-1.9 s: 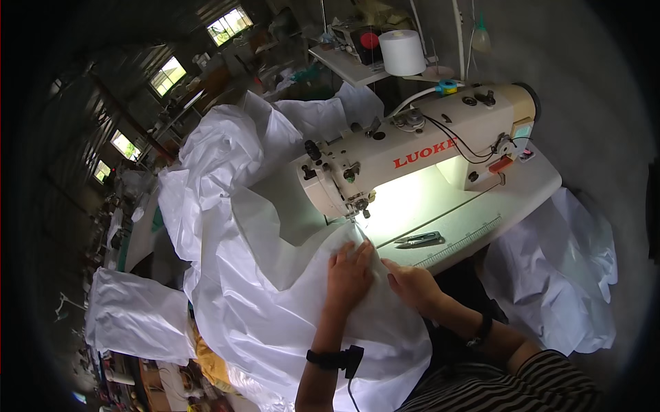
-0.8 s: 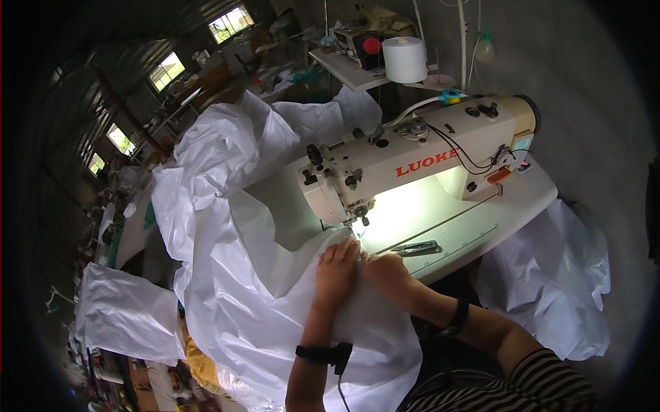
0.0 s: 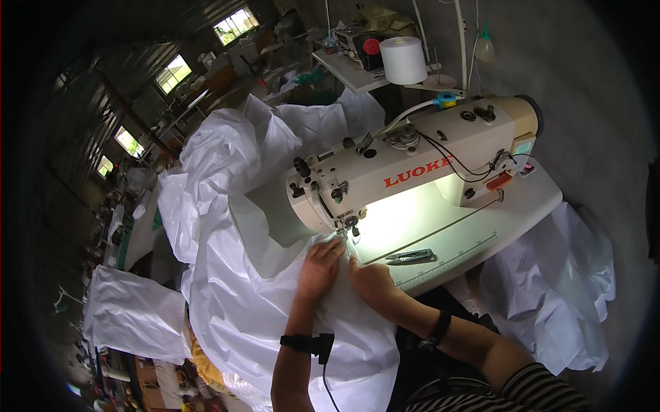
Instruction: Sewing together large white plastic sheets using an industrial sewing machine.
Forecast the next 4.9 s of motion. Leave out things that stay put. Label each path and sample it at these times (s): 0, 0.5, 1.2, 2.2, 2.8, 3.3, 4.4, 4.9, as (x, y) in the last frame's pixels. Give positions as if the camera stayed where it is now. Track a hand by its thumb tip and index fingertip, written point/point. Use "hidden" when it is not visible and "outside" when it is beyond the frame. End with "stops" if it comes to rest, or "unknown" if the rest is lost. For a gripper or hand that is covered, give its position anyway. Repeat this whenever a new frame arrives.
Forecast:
large white plastic sheet: (270, 304) (267, 305) (260, 287) (287, 307) (282, 316) (292, 334) (289, 337) (281, 329)
left hand: (335, 260)/(342, 248) (334, 259)/(338, 246) (323, 235)/(323, 222) (343, 380)/(343, 379) (300, 405)/(297, 404) outside/(367, 409) (388, 411)/outside (368, 409)/(369, 406)
right hand: (358, 274)/(355, 256) (368, 277)/(360, 259) (360, 264)/(353, 250) (406, 354)/(406, 350) (370, 364)/(371, 358) outside outside (396, 360)/(383, 356)

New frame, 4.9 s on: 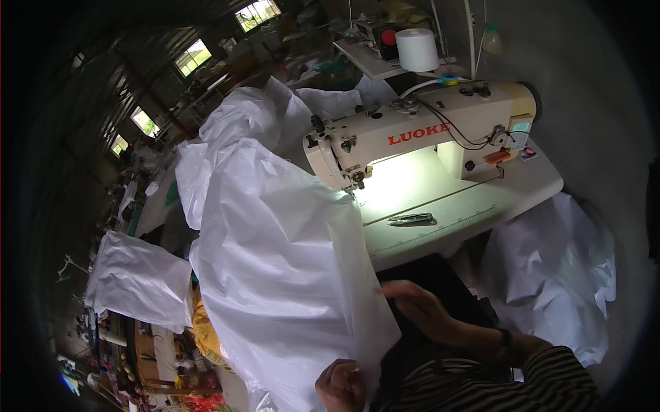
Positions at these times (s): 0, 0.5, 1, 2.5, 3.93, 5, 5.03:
large white plastic sheet: (284, 268) (282, 255) (271, 244) (266, 238) (277, 266) (291, 257) (292, 256)
left hand: (359, 367)/(360, 364) (400, 357)/(397, 358) (375, 285)/(373, 284) (168, 268)/(160, 263) (304, 331)/(302, 325) (336, 330)/(333, 316) (334, 329)/(332, 316)
right hand: (391, 313)/(379, 309) (373, 256)/(370, 237) (372, 251)/(370, 234) (375, 353)/(369, 350) (419, 307)/(418, 299) (385, 356)/(390, 353) (389, 356)/(393, 353)

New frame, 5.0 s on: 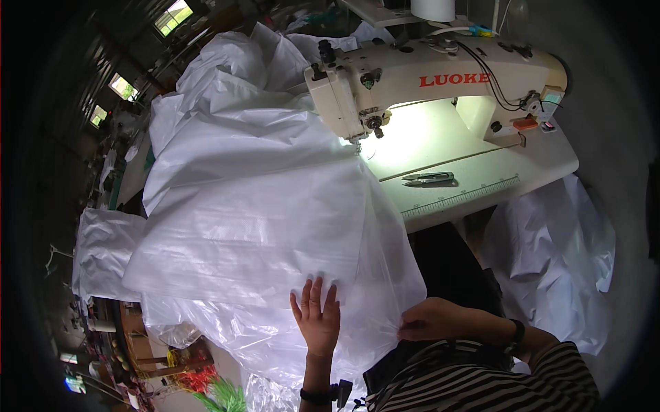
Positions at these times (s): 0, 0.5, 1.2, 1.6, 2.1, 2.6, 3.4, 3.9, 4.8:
large white plastic sheet: (284, 221) (281, 223) (268, 203) (272, 212) (278, 234) (271, 226) (263, 221) (261, 209) (265, 207)
left hand: (334, 304)/(332, 290) (325, 300)/(321, 280) (320, 304)/(320, 291) (354, 326)/(348, 323) (369, 331)/(369, 324) (370, 332)/(369, 330) (392, 331)/(391, 328) (403, 318)/(403, 312) (339, 304)/(340, 297)
right hand: (402, 339)/(405, 334) (420, 331)/(422, 326) (434, 286)/(435, 291) (401, 336)/(408, 328) (385, 350)/(379, 342) (401, 322)/(403, 309) (393, 297)/(381, 287) (385, 231)/(383, 204) (410, 280)/(400, 247)

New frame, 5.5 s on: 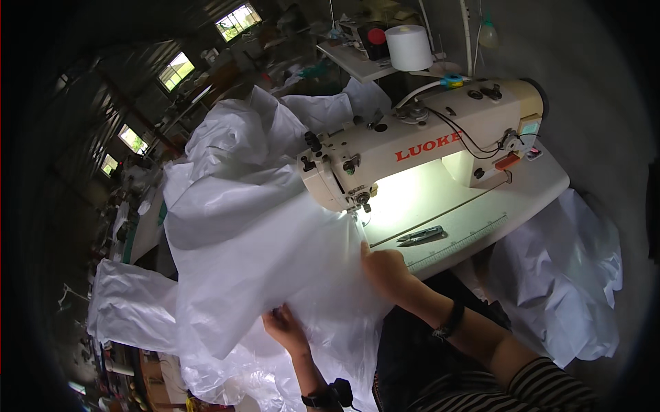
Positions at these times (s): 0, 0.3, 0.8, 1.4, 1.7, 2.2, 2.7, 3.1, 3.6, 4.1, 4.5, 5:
large white plastic sheet: (273, 268) (270, 264) (266, 271) (255, 282) (237, 268) (237, 256) (238, 279) (248, 283) (260, 280) (272, 283) (278, 277) (275, 277)
left hand: (281, 304)/(278, 301) (288, 289)/(283, 284) (346, 319)/(323, 307) (352, 368)/(336, 352) (318, 337)/(302, 317) (295, 326)/(277, 308) (344, 344)/(329, 336) (216, 366)/(208, 363) (254, 403)/(239, 394) outside (320, 343)/(305, 319) (382, 394)/(381, 383)
right hand: (374, 266)/(365, 244) (375, 254)/(365, 233) (378, 264)/(370, 243) (340, 324)/(330, 322) (322, 266)/(318, 261) (334, 277)/(331, 268) (324, 324)/(345, 324) (406, 373)/(402, 369) (392, 367)/(389, 356) (407, 340)/(403, 337) (417, 341)/(420, 340) (414, 330)/(413, 325)

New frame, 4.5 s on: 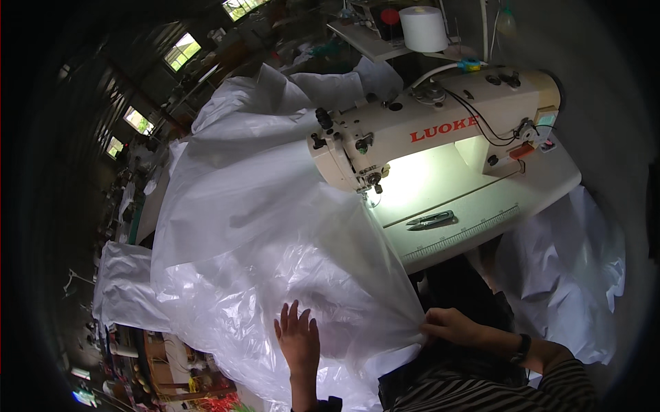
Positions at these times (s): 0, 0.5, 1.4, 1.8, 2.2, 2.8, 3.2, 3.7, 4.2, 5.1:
large white plastic sheet: (284, 257) (281, 257) (282, 262) (279, 263) (273, 249) (244, 241) (253, 242) (271, 255) (262, 254) (269, 267)
left hand: (325, 325)/(310, 301) (384, 380)/(383, 369) (297, 348)/(292, 341) (395, 362)/(400, 351) (323, 294)/(307, 273) (176, 260)/(168, 233) (132, 293)/(133, 275) (384, 352)/(389, 334) (377, 320)/(382, 289) (374, 256)/(374, 230)
right hand: (421, 328)/(424, 327) (419, 316)/(418, 311) (423, 325)/(422, 316) (407, 327)/(405, 307) (414, 316)/(408, 289) (415, 312)/(407, 285) (410, 316)/(403, 289) (405, 328)/(407, 312) (406, 339)/(414, 345) (414, 291)/(410, 295)

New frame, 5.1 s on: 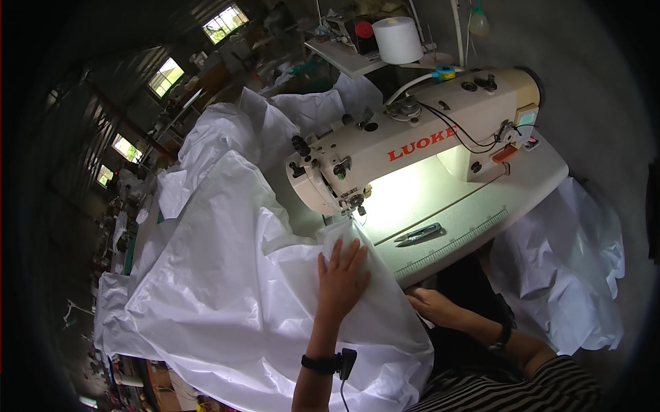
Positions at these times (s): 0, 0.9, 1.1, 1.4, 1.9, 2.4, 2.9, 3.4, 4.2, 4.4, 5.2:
large white plastic sheet: (263, 294) (260, 298) (259, 297) (260, 292) (261, 291) (260, 291) (254, 286) (261, 286) (261, 299) (261, 302) (264, 313)
left hand: (366, 274)/(363, 250) (361, 263)/(362, 245) (357, 263)/(361, 244) (357, 256)/(363, 239) (356, 254)/(359, 238) (346, 251)/(353, 235) (339, 240)/(347, 226) (287, 305)/(283, 286) (334, 382)/(329, 371) (326, 393)/(321, 377) (325, 409)/(328, 407)
right hand: (409, 306)/(406, 309) (383, 265)/(389, 257) (378, 262)/(379, 252) (386, 263)/(386, 259) (382, 265)/(375, 251) (375, 265)/(369, 250) (371, 256)/(364, 240) (412, 309)/(408, 294) (474, 375)/(476, 355) (398, 354)/(403, 344) (370, 363)/(370, 360)

